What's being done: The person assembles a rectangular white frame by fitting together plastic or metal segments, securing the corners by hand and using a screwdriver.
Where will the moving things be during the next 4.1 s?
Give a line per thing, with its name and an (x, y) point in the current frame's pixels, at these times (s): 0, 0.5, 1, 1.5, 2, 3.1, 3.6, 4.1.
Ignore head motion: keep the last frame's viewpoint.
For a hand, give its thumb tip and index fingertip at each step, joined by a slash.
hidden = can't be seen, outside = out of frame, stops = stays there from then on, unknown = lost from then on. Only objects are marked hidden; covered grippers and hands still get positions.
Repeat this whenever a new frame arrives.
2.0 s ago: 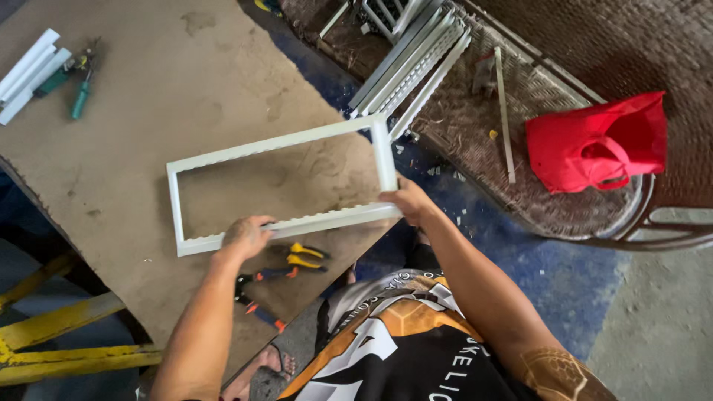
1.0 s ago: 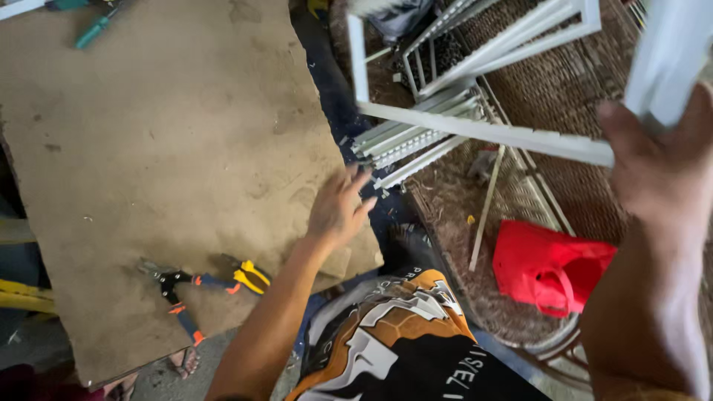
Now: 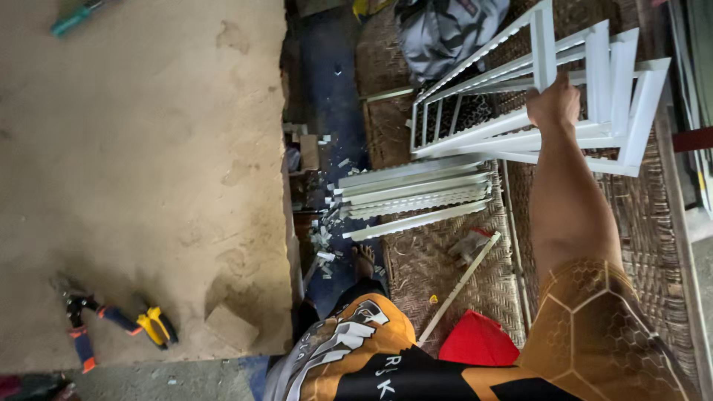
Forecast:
short white frame segment: (28, 23) (28, 23) (28, 23) (28, 23) (28, 23) (28, 23) (76, 52) (127, 84)
short white frame segment: (4, 227) (4, 227) (4, 227) (4, 227) (4, 227) (4, 227) outside outside
left hand: (256, 374)/(252, 363) (266, 371)/(261, 360) (265, 377)/(261, 367) (253, 388)/(247, 379) (195, 365)/(174, 359) (119, 211)/(68, 219) (166, 222)/(109, 231) (168, 223)/(121, 234)
right hand: (529, 92)/(555, 75) (547, 114)/(587, 82) (414, 273)/(427, 269) (441, 274)/(448, 276) (331, 239)/(331, 232) outside unknown

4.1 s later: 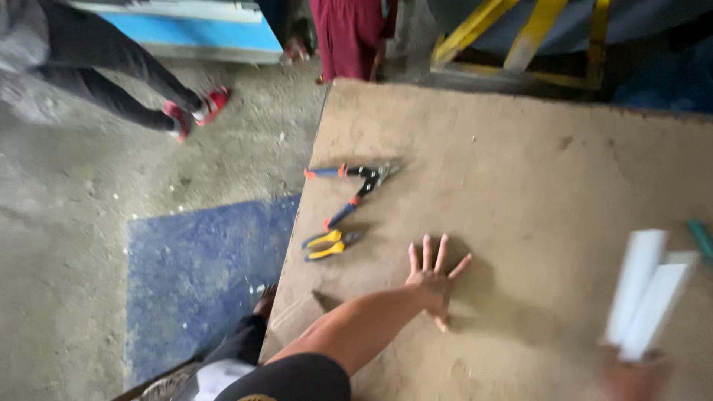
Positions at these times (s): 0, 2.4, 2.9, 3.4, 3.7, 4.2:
short white frame segment: (657, 306) outside stops
short white frame segment: (633, 287) (510, 375) stops
right hand: (589, 351)/(629, 372) outside outside outside outside outside

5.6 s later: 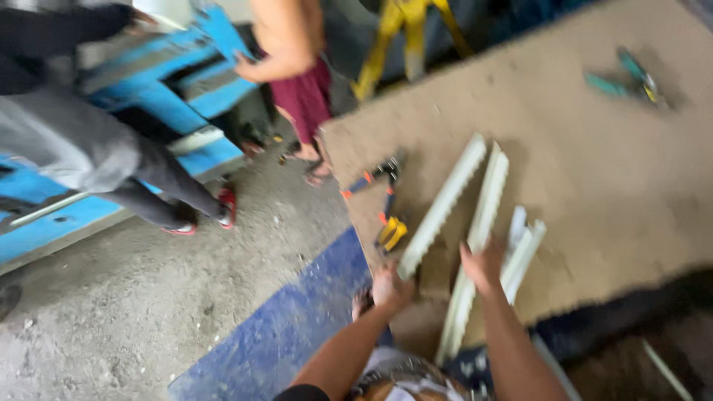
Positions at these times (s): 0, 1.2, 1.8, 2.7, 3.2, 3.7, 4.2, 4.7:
long notched white frame segment: (442, 206) (464, 196) (468, 209) (448, 218) (439, 188) stops
long notched white frame segment: (476, 245) (492, 242) (500, 254) (480, 299) (484, 288) (488, 299) (573, 331) (435, 334)
left hand: (412, 279)/(398, 260) (409, 280)/(404, 250) (412, 283)/(415, 256) (405, 253)/(424, 229) (393, 263)/(407, 241) (429, 302)/(437, 275) (501, 345)/(515, 331) (417, 332)/(432, 345)
right hand: (461, 242)/(493, 227) (510, 283)/(551, 281) (432, 318)/(476, 302) (418, 331)/(455, 341) (442, 361)/(460, 358) (418, 377)/(430, 374) outside/(498, 400) (399, 380)/(425, 371)

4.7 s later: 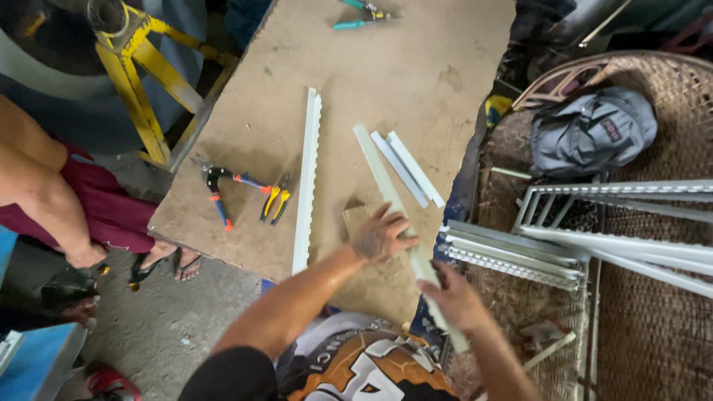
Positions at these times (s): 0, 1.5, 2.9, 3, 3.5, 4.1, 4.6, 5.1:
short white frame segment: (416, 168) (416, 168) (416, 168) (416, 168) (459, 167) (353, 240) (325, 263) (315, 291)
short white frame segment: (399, 169) (399, 169) (399, 169) (399, 169) (399, 169) (399, 169) (459, 159) (391, 207)
long notched white frame segment: (409, 236) (413, 206) (415, 201) (417, 197) (423, 177) (438, 190) stops
small wooden block: (359, 221) (399, 218) (340, 149) stops
left hand: (398, 249)/(414, 244) (394, 266)/(405, 221) (409, 258)/(395, 229) (413, 260)/(402, 234) (412, 233)/(393, 199) (364, 260)/(348, 242) (328, 255)/(317, 250) (306, 275)/(302, 281)
right hand: (421, 284)/(429, 263) (413, 287)/(432, 268) (478, 202)/(493, 190) (479, 193)/(493, 181) (474, 204)/(479, 186) (401, 242)/(425, 215) (467, 197)/(481, 175) (387, 236)/(387, 231)

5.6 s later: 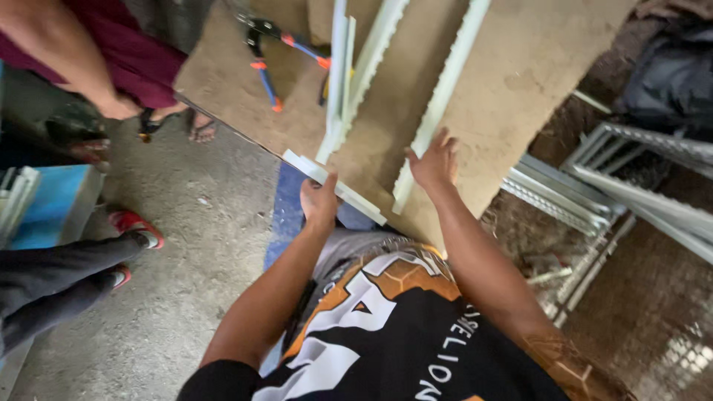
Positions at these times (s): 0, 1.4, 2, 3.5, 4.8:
short white frame segment: (335, 187) (368, 189) (361, 176) (399, 135) (389, 115)
long notched white frame segment: (442, 95) (471, 150) (466, 145) (522, 180) (543, 179)
left hand: (335, 171)/(328, 177) (356, 169)/(347, 166) (355, 162)/(345, 158) (395, 93)/(391, 86) (389, 77)/(376, 74)
right hand: (408, 144)/(445, 122) (433, 141)/(444, 131) (431, 142)/(443, 131) (512, 85)/(510, 73) (516, 91)/(526, 74)

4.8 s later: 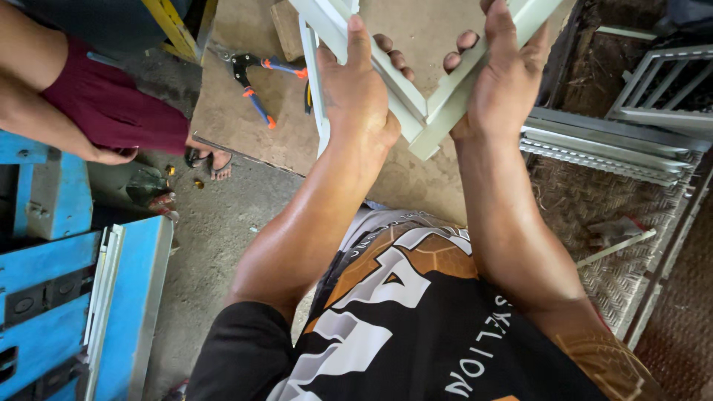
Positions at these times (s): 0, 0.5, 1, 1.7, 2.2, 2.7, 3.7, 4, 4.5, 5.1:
short white frame segment: (368, 65) (360, 60) (357, 84) (369, 90) (390, 139) (391, 155) (380, 157) stops
long notched white frame segment: (485, 56) (492, 43) (469, 49) (487, 62) (477, 87) (466, 97) (455, 43) (456, 49) (449, 78) (441, 96)
small wooden block: (286, 30) (286, 30) (286, 30) (286, 30) (286, 30) (286, 30) (286, 30) (286, 30) outside (423, 99)
left hand: (356, 17)/(348, 21) (362, 20)/(350, 25) (386, 72)/(360, 73) (404, 88)/(374, 91) (412, 132)/(413, 146) (412, 145)/(404, 163) outside outside (331, 1)/outside (409, 124)/(418, 82)
right hand: (503, 8)/outside (501, 3)/outside (460, 42)/(458, 50) (479, 58)/(474, 71) (461, 103)/(485, 92) (445, 124)/(473, 104) (414, 167)/(436, 147) (416, 170)/(438, 151) (421, 171)/(438, 154) (421, 160)/(435, 140)

